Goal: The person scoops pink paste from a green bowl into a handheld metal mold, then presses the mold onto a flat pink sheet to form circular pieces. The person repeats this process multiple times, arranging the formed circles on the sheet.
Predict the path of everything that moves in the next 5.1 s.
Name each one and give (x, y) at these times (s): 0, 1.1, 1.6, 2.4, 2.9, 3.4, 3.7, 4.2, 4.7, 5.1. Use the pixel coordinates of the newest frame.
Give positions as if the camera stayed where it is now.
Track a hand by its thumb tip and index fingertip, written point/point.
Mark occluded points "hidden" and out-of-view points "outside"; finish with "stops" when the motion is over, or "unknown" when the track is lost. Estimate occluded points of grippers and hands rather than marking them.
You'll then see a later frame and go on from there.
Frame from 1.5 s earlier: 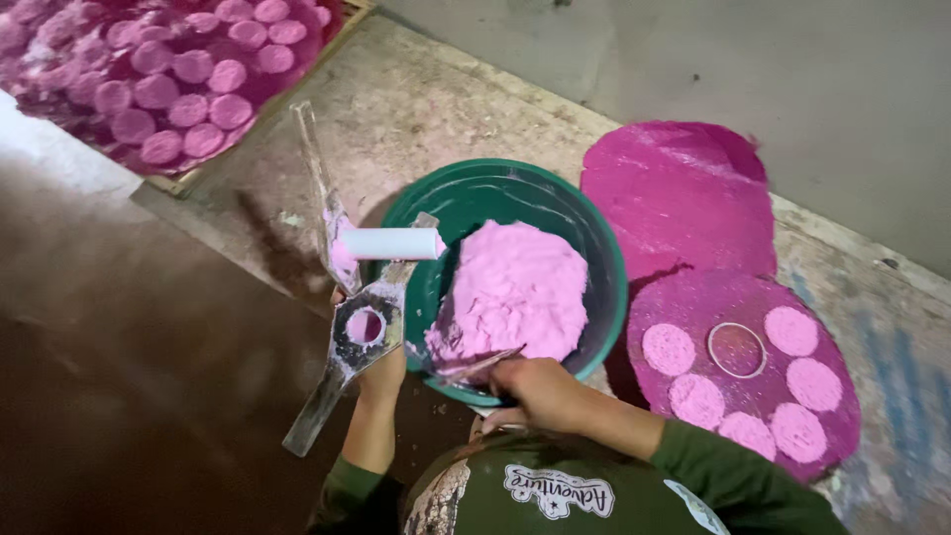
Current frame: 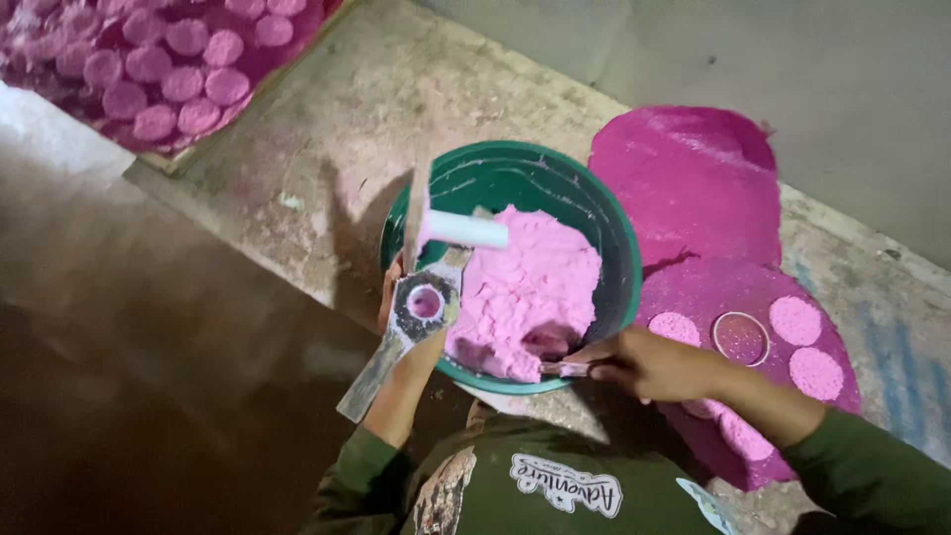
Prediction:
wooden-handled dough press with brass barrel: (423, 285) (516, 281) (475, 233) (456, 193) (688, 447) (775, 497) (809, 434) (925, 523) (910, 502) (782, 439)
wooden-handled knife: (565, 369) (588, 306) (540, 277) (491, 346) stops
thin white ring mold: (740, 339) (740, 339) (740, 339) (740, 339) (740, 339) (740, 339) (740, 339) (695, 350) (694, 387) (744, 391)
left hand: (469, 296)/(427, 248) (523, 317)/(528, 267) (487, 250)/(472, 204) (466, 224)/(478, 230) (677, 437)/(680, 412) (747, 520)/(756, 492) (756, 433)/(785, 393) (665, 339)/(666, 319) (663, 367)/(671, 349) (765, 300)/(837, 308)
right hand: (605, 374)/(579, 364) (550, 322)/(550, 299) (550, 311)/(529, 258) (538, 290)/(534, 242) outside/(803, 528) outside/(914, 526) outside/(778, 491) outside/(877, 529) outside/(864, 512) (844, 517)/(762, 493)

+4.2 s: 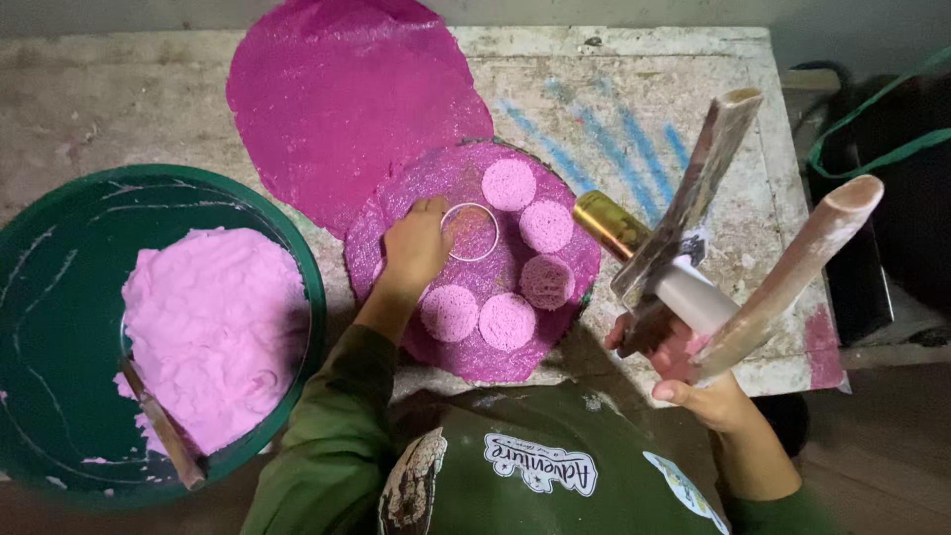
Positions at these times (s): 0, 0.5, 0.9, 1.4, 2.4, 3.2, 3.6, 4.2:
wooden-handled dough press with brass barrel: (681, 282) (662, 274) (538, 290) (534, 252) (497, 236) (515, 226) (569, 224) (672, 246)
thin white ring mold: (470, 232) (489, 265) (481, 269) (481, 269) (481, 269) (481, 269) (492, 267) (490, 262)
left hand: (452, 232)/(443, 212) (464, 259)/(464, 238) (412, 183)/(504, 140) (422, 199)/(426, 183) (378, 161)/(399, 167) (406, 156)/(421, 160) (492, 256)/(493, 244) (481, 296)/(513, 268)
right hand: (663, 391)/(657, 305) (644, 380)/(642, 299) (623, 317)/(581, 324) (584, 262)/(595, 315) (535, 256)/(549, 280) (554, 243)/(577, 276) (629, 279)/(587, 267) (706, 316)/(651, 285)

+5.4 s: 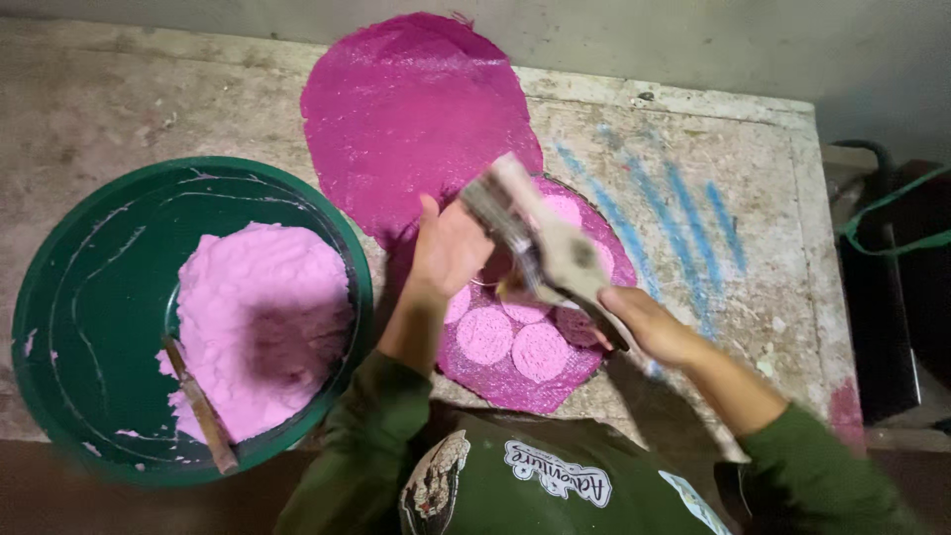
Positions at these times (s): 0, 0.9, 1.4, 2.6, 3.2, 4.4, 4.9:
wooden-handled dough press with brass barrel: (553, 260) (501, 224) (492, 235) (526, 197) (699, 258) (280, 456) (145, 309)
thin white ring mold: (484, 263) (484, 263) (484, 263) (484, 263) (485, 238) (492, 190) (492, 190)
left hand: (437, 198)/(492, 179) (387, 170)/(414, 189) (381, 180)/(409, 198) (448, 242)/(440, 209) (481, 272)/(474, 192) (219, 439)/(248, 422) (186, 349)/(203, 333)
right hand: (607, 290)/(593, 320) (537, 230)/(571, 260) (527, 237)/(550, 265) (567, 217)/(560, 244) (723, 306)/(670, 316) outside/(461, 480) (282, 307)/(321, 300)

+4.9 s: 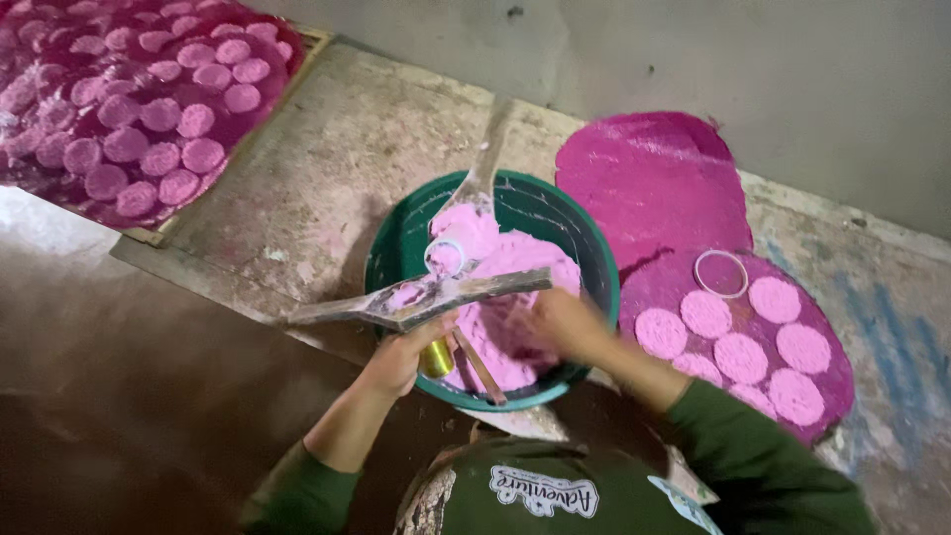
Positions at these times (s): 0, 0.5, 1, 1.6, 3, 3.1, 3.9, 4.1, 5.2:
wooden-handled dough press with brass barrel: (431, 285) (425, 294) (449, 285) (469, 264) (481, 268) (497, 278) (431, 249) (437, 259) (464, 285)
wooden-handled knife: (478, 366) (556, 299) (577, 224) (581, 292) (549, 285) (534, 285) (488, 309) (483, 281) (564, 313)
left hand: (449, 325)/(457, 318) (431, 338)/(432, 332) (454, 329)/(463, 320) (469, 269)/(451, 214) (475, 271)/(451, 213) (493, 287)/(481, 228) (443, 265)/(425, 229) (447, 270)/(429, 236) (475, 310)/(445, 241)
right hand: (513, 318)/(537, 323) (585, 327)/(581, 327) (600, 284)/(578, 239) (597, 320)/(570, 299) (563, 299)/(552, 294) (549, 311)/(546, 298) (521, 331)/(499, 302) (519, 313)/(494, 278) (590, 322)/(565, 311)

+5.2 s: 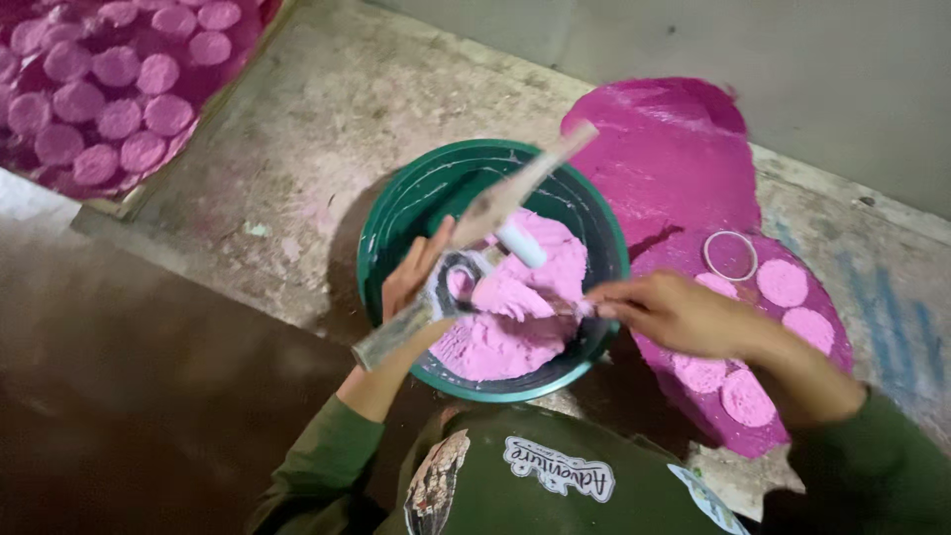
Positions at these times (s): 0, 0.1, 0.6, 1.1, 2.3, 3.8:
wooden-handled dough press with brass barrel: (467, 267) (490, 277) (456, 264) (436, 254) (527, 271) (909, 466)
wooden-handled knife: (582, 308) (572, 292) (582, 277) (554, 271) hidden (485, 361)
round tray lined with pink sheet: (740, 334) (740, 334) (740, 334) (740, 334) (740, 334) (716, 344)
left hand: (478, 294)/(446, 220) (495, 311)/(476, 233) (483, 286)/(476, 248) (457, 267)/(444, 229) (507, 326)/(520, 313) (631, 270)/(632, 264)
right hand: (604, 312)/(575, 297) (588, 299)/(580, 296) (623, 304)/(609, 288) (566, 296)/(558, 276) (633, 245)/(592, 178) outside/(837, 477)

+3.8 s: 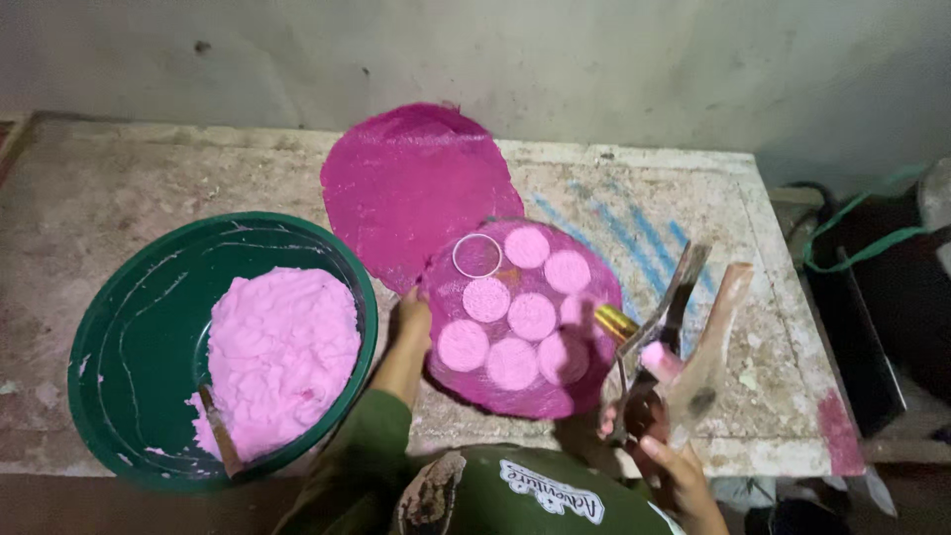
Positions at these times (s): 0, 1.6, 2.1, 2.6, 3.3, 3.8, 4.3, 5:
wooden-handled dough press with brass barrel: (666, 366) (531, 380) (501, 321) (519, 317) (517, 312) (500, 307) (621, 324) (690, 395)
thin white ring mold: (477, 256) (477, 256) (477, 256) (477, 256) (477, 256) (477, 256) (493, 342) (546, 400)
round tray lined with pink sheet: (520, 318) (551, 320) stops
left hand: (426, 279)/(432, 273) (452, 271)/(489, 264) (401, 258)/(415, 265) (425, 254)/(439, 260) (423, 251)/(435, 258) (405, 239)/(427, 243) (504, 378)/(479, 311) (538, 444)/(530, 368)
right hand: (647, 444)/(630, 398) (593, 389)/(566, 437) (539, 331)/(556, 370) (547, 329)/(565, 343) (544, 324)/(565, 349) (531, 319)/(534, 325) (655, 383)/(612, 373) (717, 463)/(665, 435)

